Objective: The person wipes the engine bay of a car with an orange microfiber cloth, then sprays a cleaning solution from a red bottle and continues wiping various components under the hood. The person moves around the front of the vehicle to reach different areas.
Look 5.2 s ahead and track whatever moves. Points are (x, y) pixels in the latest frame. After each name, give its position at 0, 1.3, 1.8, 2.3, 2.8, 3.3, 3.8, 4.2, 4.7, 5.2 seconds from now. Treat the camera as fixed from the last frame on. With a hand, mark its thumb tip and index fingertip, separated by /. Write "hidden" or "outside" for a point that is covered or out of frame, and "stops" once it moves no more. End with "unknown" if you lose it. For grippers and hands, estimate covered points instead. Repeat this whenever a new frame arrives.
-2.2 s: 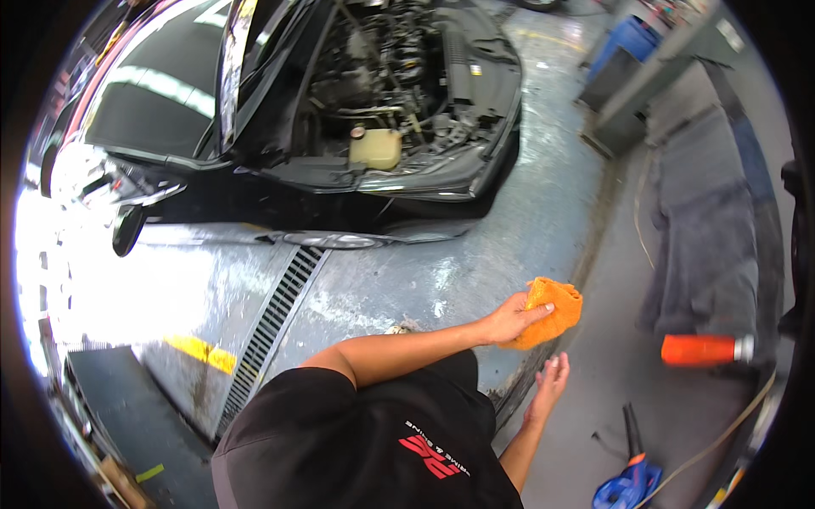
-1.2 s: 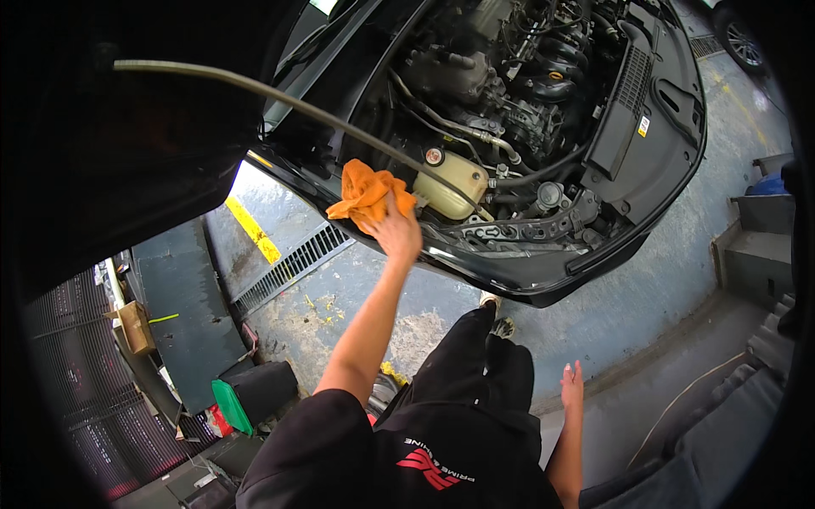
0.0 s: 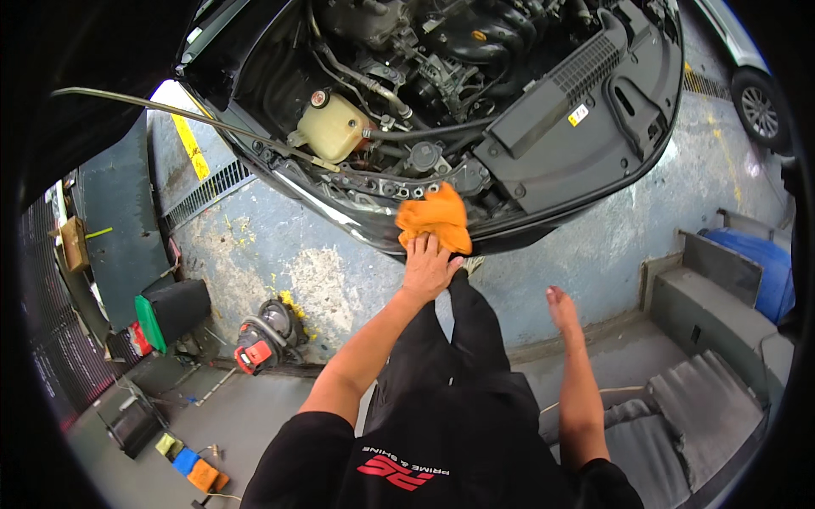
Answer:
orange microfiber cloth: (434, 219) (425, 224) (396, 176) (409, 183) (414, 197) (555, 79) (596, 124) (559, 147) (565, 140) (551, 130)
left hand: (443, 256)/(436, 247) (416, 291)/(410, 254) (308, 287)/(308, 277) (315, 292)/(318, 280) (330, 263)/(335, 251) (333, 281)/(336, 274) (333, 297)/(334, 291) (357, 271)/(361, 263) (340, 288)/(340, 285) (375, 298)/(371, 301)
right hand: (549, 289)/(550, 285) (442, 226)/(441, 193) (395, 180)/(383, 169) (422, 216)/(410, 184) (440, 223)/(440, 193) (542, 81)/(553, 63) (577, 147)/(591, 125) (555, 174)/(558, 158) (543, 165)/(547, 146) (549, 158)/(539, 145)

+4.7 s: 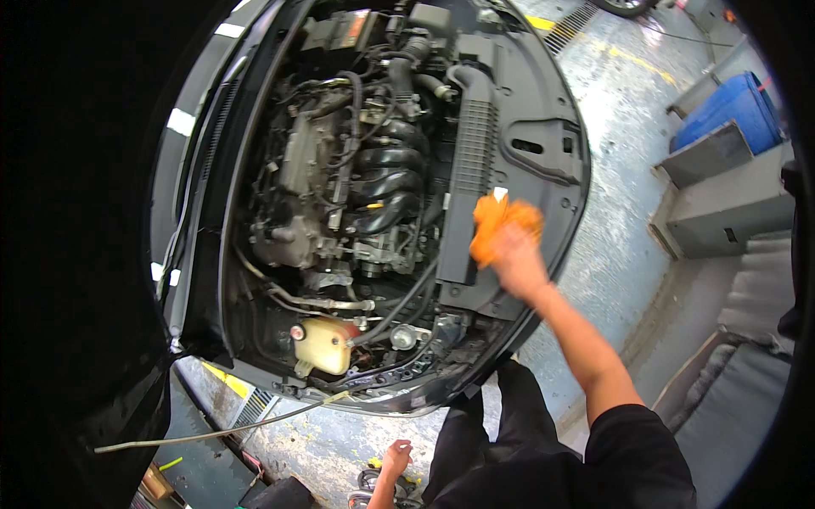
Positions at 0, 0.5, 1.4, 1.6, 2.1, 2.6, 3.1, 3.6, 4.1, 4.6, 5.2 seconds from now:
orange microfiber cloth: (504, 227) (488, 227) (519, 122) (500, 65) (465, 108) (449, 191) (451, 232) (488, 248) (509, 286) (512, 135) (553, 105)
left hand: (411, 447)/(409, 444) (443, 441)/(441, 444) (515, 401)/(513, 399) (524, 403)/(524, 400) (529, 377)/(527, 376) (537, 386)/(537, 386) (521, 416)/(523, 416) (506, 425)/(508, 425) (499, 414)/(500, 412) (501, 386)/(500, 384) (490, 395)/(489, 396)
right hand: (502, 263)/(495, 244) (502, 253)/(488, 248) (523, 135)/(518, 123) (496, 76)/(495, 67) (466, 113)/(457, 101) (449, 216)/(448, 214) (471, 257)/(451, 243) (499, 276)/(493, 268) (527, 292)/(521, 282) (502, 153)/(506, 149) (546, 95)/(554, 97)

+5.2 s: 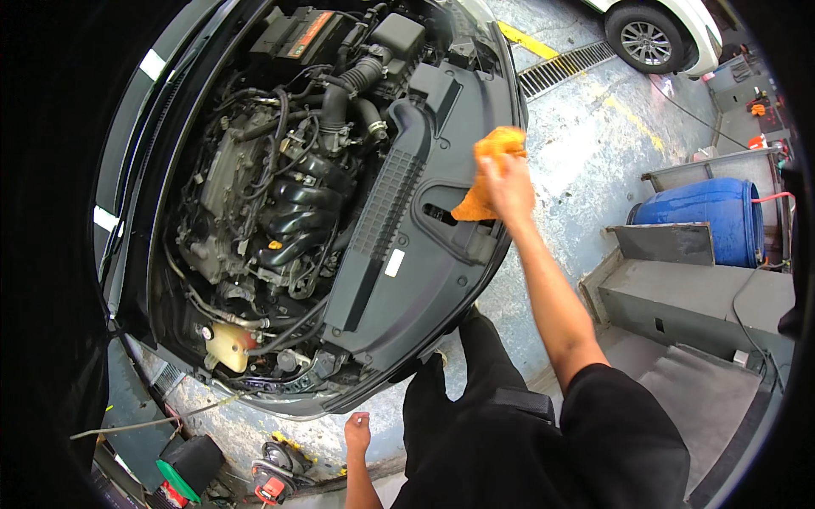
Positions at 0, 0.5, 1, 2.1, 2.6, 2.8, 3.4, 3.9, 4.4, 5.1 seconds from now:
orange microfiber cloth: (492, 172) (468, 93) (421, 63) (488, 180) (405, 58) outside outside outside outside outside
left hand: (367, 414)/(367, 414) (449, 393)/(448, 396) (446, 345)/(445, 350) (461, 293)/(439, 284) (400, 58)/(382, 61) (399, 3)/(369, 3) (377, 8)/outside outside outside outside
right hand: (486, 161)/(498, 161) (451, 125)/(451, 102) (402, 95)/(399, 86) (487, 160)/(478, 162) (468, 20)/(465, 12) (455, 14)/outside (452, 20)/(456, 4) (455, 22)/(458, 6) stops

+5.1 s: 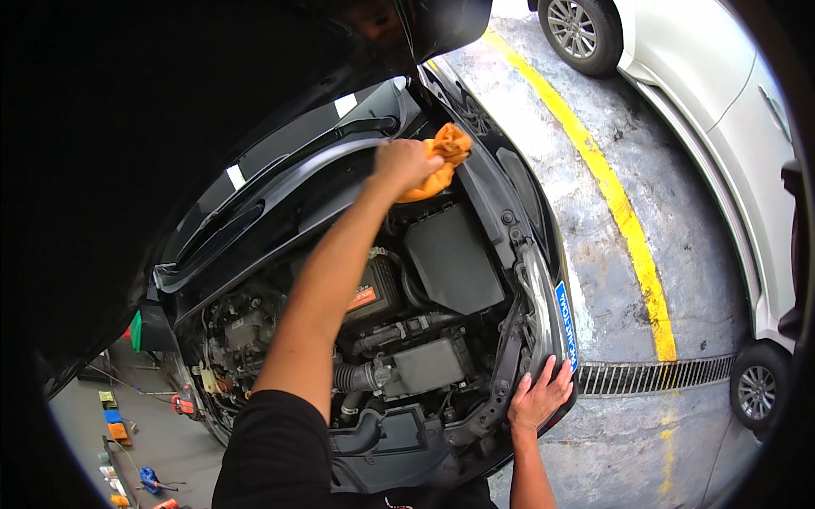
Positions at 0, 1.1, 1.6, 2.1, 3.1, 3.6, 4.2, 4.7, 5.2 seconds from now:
orange microfiber cloth: (436, 162) (372, 176) (370, 176) (370, 176) (265, 245) (303, 215) (218, 283) (194, 374) (369, 423)
left hand: (433, 164)/(412, 161) (369, 162)/(386, 139) (386, 133)/(397, 121) (402, 118)/(399, 112) (267, 227)/(264, 228) (291, 229)/(296, 217) (233, 275)/(227, 277) (173, 391)/(174, 366) (253, 443)/(243, 430)
right hand: (529, 376)/(555, 358) (527, 378)/(553, 359) (528, 380)/(553, 360) (529, 380)/(553, 360) (533, 375)/(555, 356) (536, 374)/(558, 355) (539, 373)/(562, 354) (537, 359)/(557, 341) (366, 409)/(370, 388)

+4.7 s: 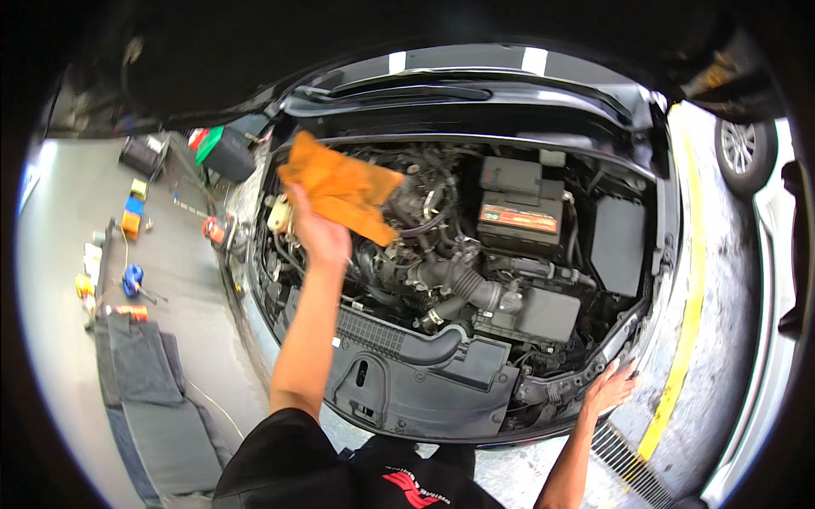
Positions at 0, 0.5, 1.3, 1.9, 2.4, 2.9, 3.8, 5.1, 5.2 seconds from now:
orange microfiber cloth: (339, 186) (480, 336) (388, 130) (411, 128) (411, 128) (411, 128) (429, 126) (313, 123) (309, 126)
left hand: (294, 189)/(309, 166) (315, 296)/(314, 278) (266, 264)/(258, 257) stops
right hand: (617, 362)/(637, 357) (491, 320)/(505, 303) (370, 128)/(386, 132) (360, 126)/(371, 122) (371, 131)/(376, 125) (242, 240)/(244, 231) (409, 131)/(421, 131) (301, 136)/(310, 131) (299, 141)/(307, 136)

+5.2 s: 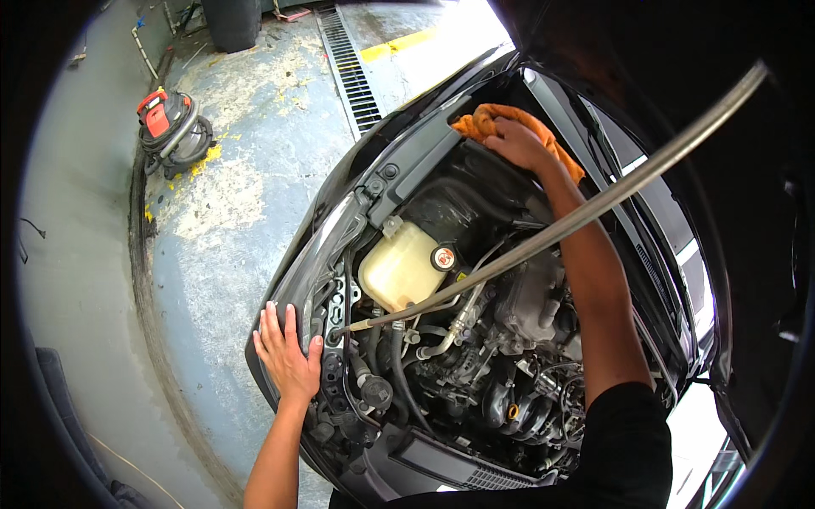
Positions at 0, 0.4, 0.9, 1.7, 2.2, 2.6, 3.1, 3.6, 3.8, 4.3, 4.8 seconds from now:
orange microfiber cloth: (512, 131) (509, 112) (526, 116) (595, 206) (548, 221) (409, 254) (423, 222) (440, 219) (452, 213) (391, 236) (394, 257)
right hand: (481, 135)/(486, 132) (491, 134)/(494, 124) (531, 143)/(525, 119) (550, 192)/(545, 183) (540, 214)/(530, 216) (386, 288)/(395, 283) (426, 229)/(425, 216) (438, 219)/(453, 212) (443, 221)/(449, 227) (381, 273)/(388, 254) (382, 301)/(371, 276)

